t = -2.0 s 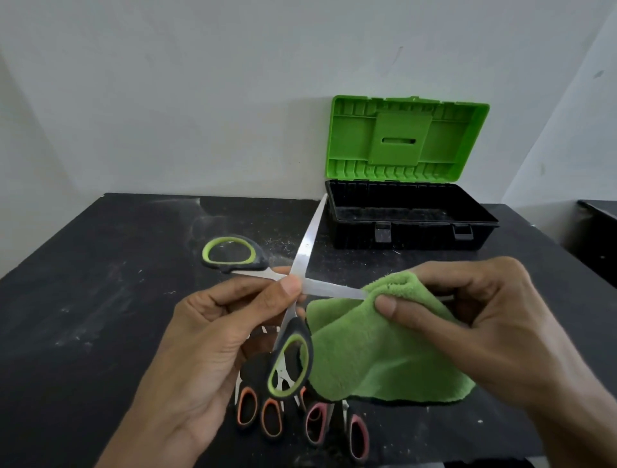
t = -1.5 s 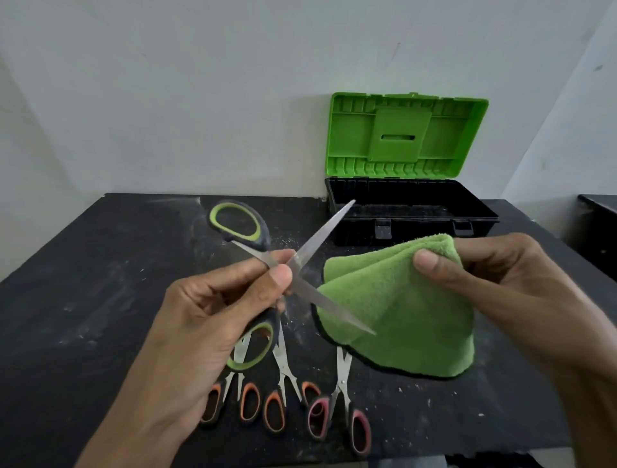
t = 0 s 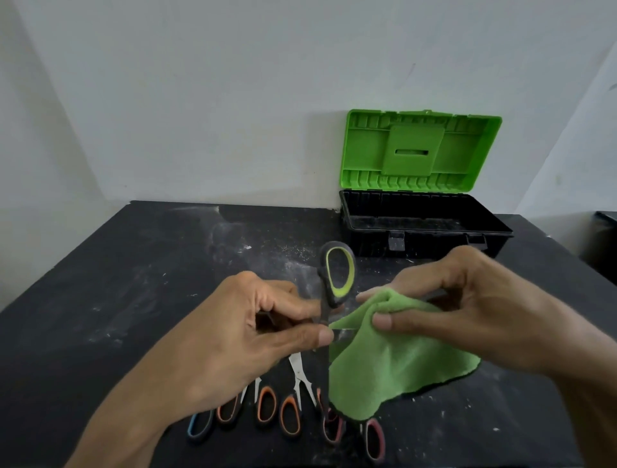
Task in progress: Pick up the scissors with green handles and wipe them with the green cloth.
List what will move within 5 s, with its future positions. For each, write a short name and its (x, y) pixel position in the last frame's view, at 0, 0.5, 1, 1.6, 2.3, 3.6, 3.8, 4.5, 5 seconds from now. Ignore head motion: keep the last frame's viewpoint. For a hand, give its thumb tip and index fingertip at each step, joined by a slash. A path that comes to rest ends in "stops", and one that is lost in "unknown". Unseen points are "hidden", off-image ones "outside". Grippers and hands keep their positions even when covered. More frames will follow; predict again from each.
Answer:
scissors with green handles: (326, 321) (318, 305) (325, 295) (329, 286) (310, 283) (336, 292) (333, 297) (330, 300) (323, 290)
green cloth: (397, 357) (375, 355) (388, 350) (379, 342) (401, 334) (381, 359) (394, 365) (406, 367) (413, 362)
left hand: (339, 334)/(337, 341) (327, 320)/(343, 298) (335, 306)/(349, 289) (332, 304)/(350, 283) (312, 295)/(327, 276) (336, 309)/(349, 286) (330, 315)/(340, 284) (327, 315)/(335, 290) (327, 310)/(335, 279)
right hand: (377, 322)/(358, 316) (357, 320)/(349, 315) (373, 303)/(363, 297) (362, 293)/(355, 291) (395, 281)/(380, 274) (354, 299)/(343, 299) (368, 307)/(355, 307) (375, 302)/(366, 310) (389, 276)/(386, 297)

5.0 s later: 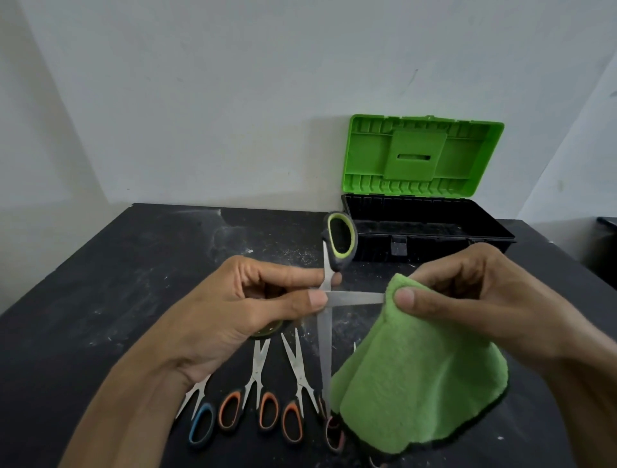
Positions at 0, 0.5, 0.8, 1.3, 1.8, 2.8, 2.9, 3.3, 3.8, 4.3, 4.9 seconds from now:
scissors with green handles: (329, 297) (324, 286) (333, 288) (323, 282) (317, 280) (328, 288) (328, 290) (327, 288) (285, 271) (311, 269) (338, 261)
green cloth: (419, 371) (417, 348) (406, 348) (408, 344) (424, 344) (415, 348) (416, 352) (421, 353) (452, 347) (467, 375) (469, 378)
left hand: (333, 318)/(340, 287) (319, 307)/(330, 278) (340, 303)/(346, 273) (324, 300)/(335, 272) (317, 297)/(331, 273) (323, 307)/(334, 291) (324, 307)/(335, 291) (325, 304)/(333, 290) (277, 285)/(290, 275) (306, 280)/(310, 269) (341, 263)/(343, 265)
right hand: (395, 284)/(392, 305) (410, 280)/(398, 295) (401, 284)/(388, 297) (406, 279)/(392, 293) (421, 269)/(406, 286) (402, 292)/(388, 283) (405, 291)/(389, 288) (402, 281)/(391, 293) (440, 252)/(429, 281) (416, 287)/(432, 327) (367, 293)/(346, 311)

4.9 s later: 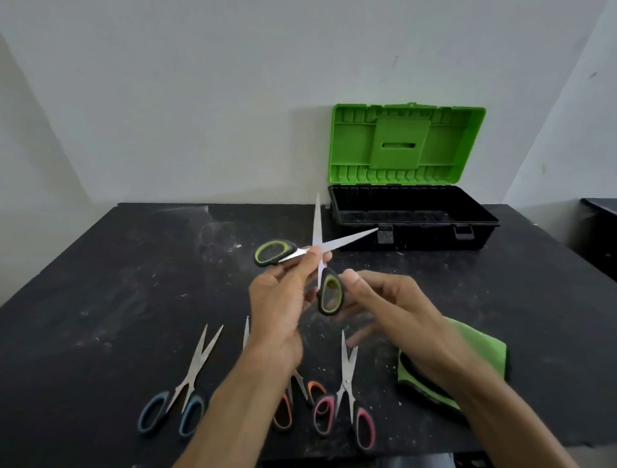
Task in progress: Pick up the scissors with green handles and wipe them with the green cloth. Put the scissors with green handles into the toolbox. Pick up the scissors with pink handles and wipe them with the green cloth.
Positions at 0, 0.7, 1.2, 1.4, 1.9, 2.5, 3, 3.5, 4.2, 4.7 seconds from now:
scissors with green handles: (319, 250) (371, 239) (415, 200) (420, 194) (414, 219) hidden hidden hidden hidden hidden
scissors with pink handles: (346, 384) (346, 384) (346, 384) (346, 384) (346, 384) (346, 384) (346, 384) (346, 384) (344, 353) (337, 349)
left hand: (322, 252)/(324, 253) (353, 258)/(359, 281) (406, 206)/(407, 212) (411, 198)/(418, 215) (378, 215)/(363, 209) (377, 217)/(363, 217) (375, 238)/(358, 207) (325, 357)/(317, 343) (326, 394)/(322, 367) (333, 379)/(339, 378)
right hand: (346, 279)/(328, 298) (390, 258)/(383, 269) (411, 215)/(425, 215) (417, 207)/(430, 212) (408, 221)/(434, 221) (425, 220)/(438, 209) (380, 207)/(393, 199) (333, 323)/(336, 318) (378, 420)/(376, 402) (368, 426)/(376, 386)

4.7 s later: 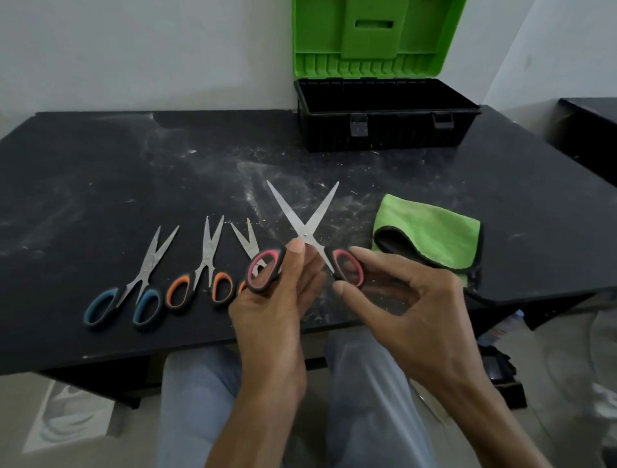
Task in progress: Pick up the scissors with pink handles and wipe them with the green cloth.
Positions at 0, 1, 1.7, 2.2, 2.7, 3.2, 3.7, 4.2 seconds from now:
green cloth: (428, 234) (414, 221) (359, 289) (351, 288) (340, 287) (326, 286) (365, 303) (371, 313)
scissors with pink handles: (307, 234) (297, 235) (317, 236) (307, 231) (296, 225) (284, 218) (293, 231) (290, 238)
left hand: (299, 246)/(307, 247) (300, 230)/(298, 232) (317, 236)/(321, 237) unknown
right hand: (339, 290)/(347, 252) (433, 147)/(451, 189) (350, 245)/(341, 253) unknown

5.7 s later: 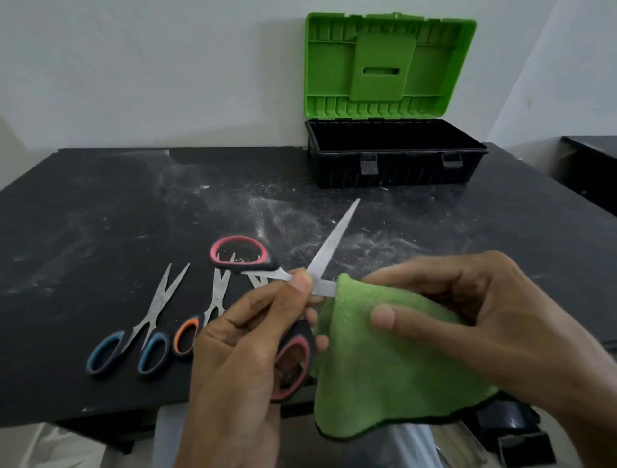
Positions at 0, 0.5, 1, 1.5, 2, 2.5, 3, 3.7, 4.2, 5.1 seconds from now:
green cloth: (390, 362) (379, 358) (427, 387) (401, 385) (401, 380) (402, 384) (392, 382) (378, 370) (388, 378) (385, 367)
scissors with pink handles: (310, 282) (323, 281) (306, 289) (307, 288) (297, 283) (279, 280) (291, 286) (283, 290) (286, 280) (275, 261)
left hand: (322, 285)/(327, 289) (334, 287)/(337, 290) (309, 291)/(318, 294) (316, 295)/(311, 286) (304, 283)/(302, 279) (286, 276)/(285, 277) (298, 287)/(299, 282) (286, 289)/(295, 290) (290, 279)/(296, 283) (284, 260)/(287, 261)
right hand: (379, 313)/(358, 292) (368, 311)/(340, 298) (401, 295)/(375, 321) (369, 303)/(349, 319) (371, 299)/(350, 324) (375, 299)/(346, 318) (369, 310)/(353, 330) (371, 319)/(360, 295) (379, 334)/(369, 340) (388, 295)/(371, 310)

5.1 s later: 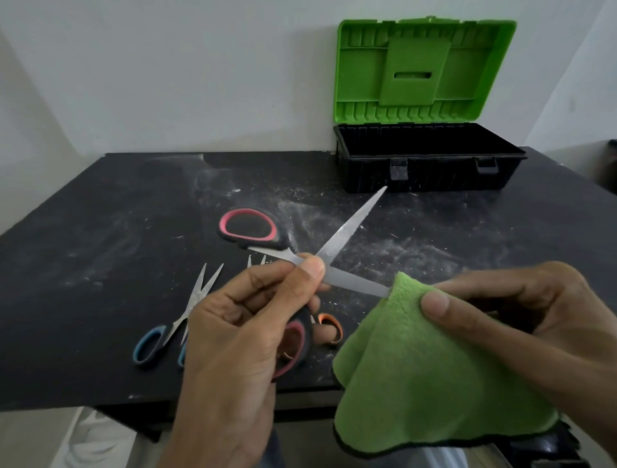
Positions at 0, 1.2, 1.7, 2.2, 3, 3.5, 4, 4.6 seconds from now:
green cloth: (429, 376) (434, 380) (434, 373) (493, 316) (447, 388) (466, 385) (470, 403) (462, 375)
scissors with pink handles: (319, 266) (315, 265) (337, 278) (352, 298) (388, 325) (391, 333) (366, 342) (366, 325)
left hand: (329, 267)/(329, 267) (318, 265)/(325, 269) (350, 282)/(345, 281) (368, 306)/(368, 299) (412, 354)/(410, 341) (409, 377)/(399, 335) (377, 365)/(373, 345) (380, 344)/(376, 328)
right hand: (432, 305)/(414, 319) (464, 311)/(430, 313) (455, 307)/(427, 314) (522, 253)/(491, 233) (423, 334)/(397, 328) (447, 319)/(422, 320) (445, 334)/(423, 336) (437, 317)/(419, 322)

